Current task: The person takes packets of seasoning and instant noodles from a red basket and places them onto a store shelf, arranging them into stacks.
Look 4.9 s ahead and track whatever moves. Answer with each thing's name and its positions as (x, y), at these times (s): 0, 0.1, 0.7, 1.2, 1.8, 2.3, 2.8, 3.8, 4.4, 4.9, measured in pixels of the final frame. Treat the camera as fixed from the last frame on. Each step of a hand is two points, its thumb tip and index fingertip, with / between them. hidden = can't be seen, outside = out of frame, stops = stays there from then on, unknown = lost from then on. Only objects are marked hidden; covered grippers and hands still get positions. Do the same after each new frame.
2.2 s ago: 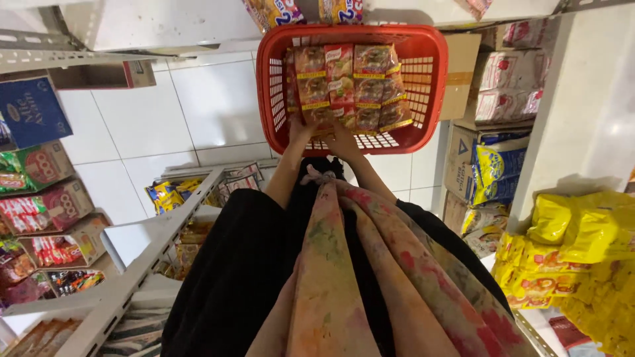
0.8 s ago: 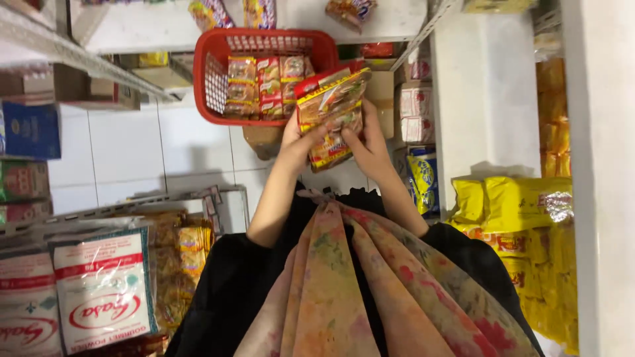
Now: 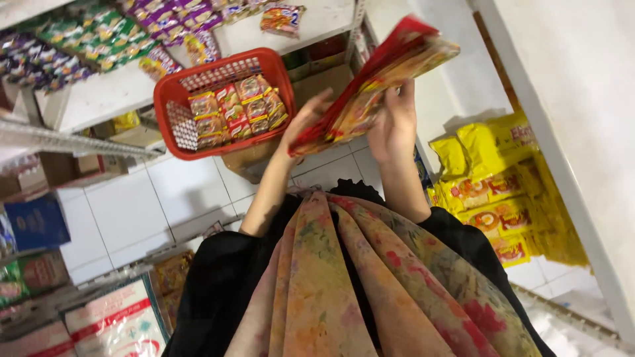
red and yellow Sedaap seasoning sachet strips: (369, 91) (391, 94) (466, 115) (444, 121) (459, 123) (440, 181) (333, 174) outside outside outside
left hand: (320, 121)/(329, 95) (349, 135)/(343, 93) (406, 99)/(424, 89) (424, 88)/(428, 74) (434, 110)/(464, 99) (421, 150)/(444, 156) (305, 165)/(335, 147) outside outside outside
right hand: (391, 93)/(397, 63) (417, 97)/(408, 72) (506, 194)/(518, 163) (447, 195)/(453, 167) (447, 187)/(449, 168) (445, 163)/(493, 141) (371, 247)/(363, 205) outside unknown

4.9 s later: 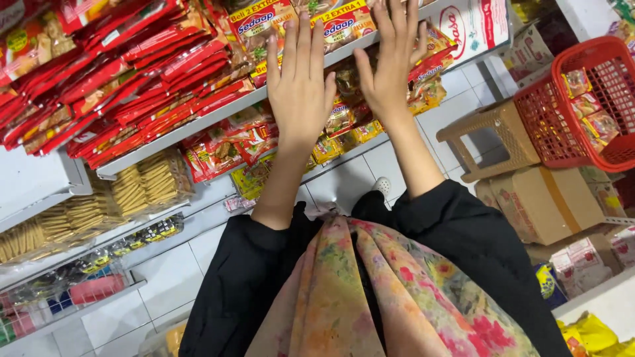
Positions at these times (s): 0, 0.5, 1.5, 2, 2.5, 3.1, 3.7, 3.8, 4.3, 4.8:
red and yellow Sedaap seasoning sachet strips: (397, 4) outside stops
red and yellow Sedaap seasoning sachet strips: (564, 86) (564, 86) (564, 86) (564, 86) (553, 92) (555, 95) (578, 96) (594, 103) outside outside
left hand: (331, 76)/(313, 21) (343, 75)/(332, 29) (574, 151)/(591, 142) (575, 90)/(582, 81) (530, 106)/(526, 92) (548, 105)/(528, 99) (571, 94)/(564, 91) (583, 99)/(580, 95) outside outside
right hand: (360, 44)/(381, 7) (387, 78)/(406, 33) (581, 165)/(595, 157) (563, 113)/(572, 107) (532, 101)/(528, 107) (529, 108)/(532, 117) (595, 106)/(574, 105) (615, 110)/(595, 105) outside outside

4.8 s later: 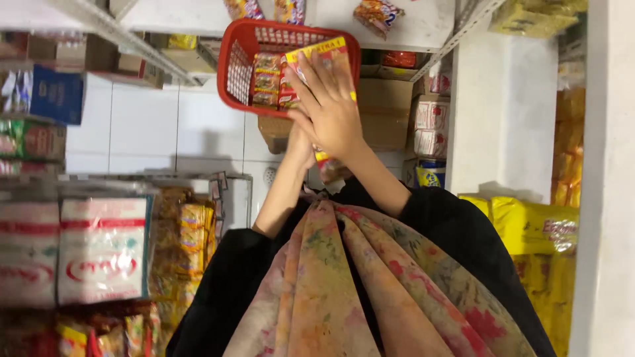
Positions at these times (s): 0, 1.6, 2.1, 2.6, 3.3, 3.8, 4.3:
red and yellow Sedaap seasoning sachet strips: (325, 104) outside hidden hidden hidden hidden hidden
left hand: (306, 106)/(318, 95) outside unknown
right hand: (292, 118)/(299, 66) outside outside outside outside (225, 308)/(216, 294) (320, 227)/(324, 213)

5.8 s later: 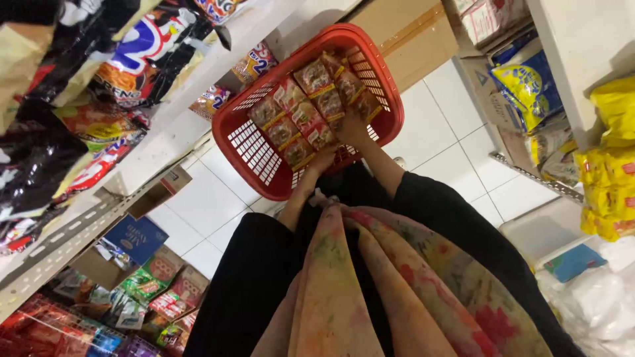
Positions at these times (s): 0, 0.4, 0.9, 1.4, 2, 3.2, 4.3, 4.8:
red and yellow Sedaap seasoning sachet strips: (327, 101) (318, 101) (315, 138) (416, 231) outside outside outside outside
left hand: (350, 144)/(358, 133) (336, 158)/(342, 146) (269, 151)/(294, 130) (390, 262)/(434, 227) outside outside outside outside
right hand: (331, 127)/(341, 119) (328, 131)/(333, 113) (350, 176)/(343, 157) (465, 235)/(460, 209) outside outside unknown

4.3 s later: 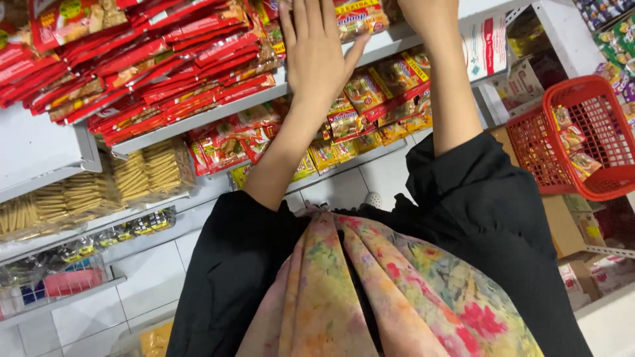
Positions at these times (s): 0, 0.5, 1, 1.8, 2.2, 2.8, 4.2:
left hand: (365, 29)/outside (360, 25)/outside (348, 32)/outside (572, 150)/(603, 125) outside outside (551, 170)/(541, 173)

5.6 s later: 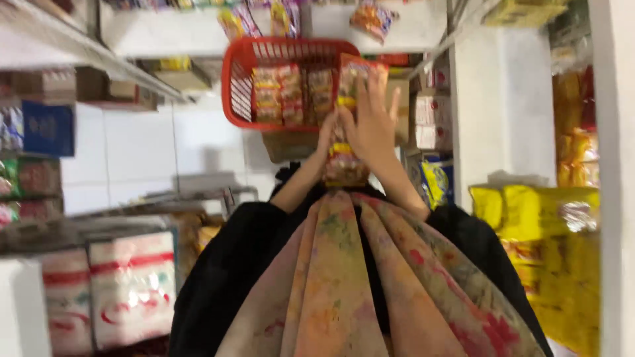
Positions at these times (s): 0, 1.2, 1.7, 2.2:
red and yellow Sedaap seasoning sachet strips: (352, 121) (231, 338) outside outside
left hand: (333, 119)/(356, 127) (216, 342)/(224, 300) outside outside
right hand: (339, 122)/(359, 84) (274, 327)/(247, 311) outside outside

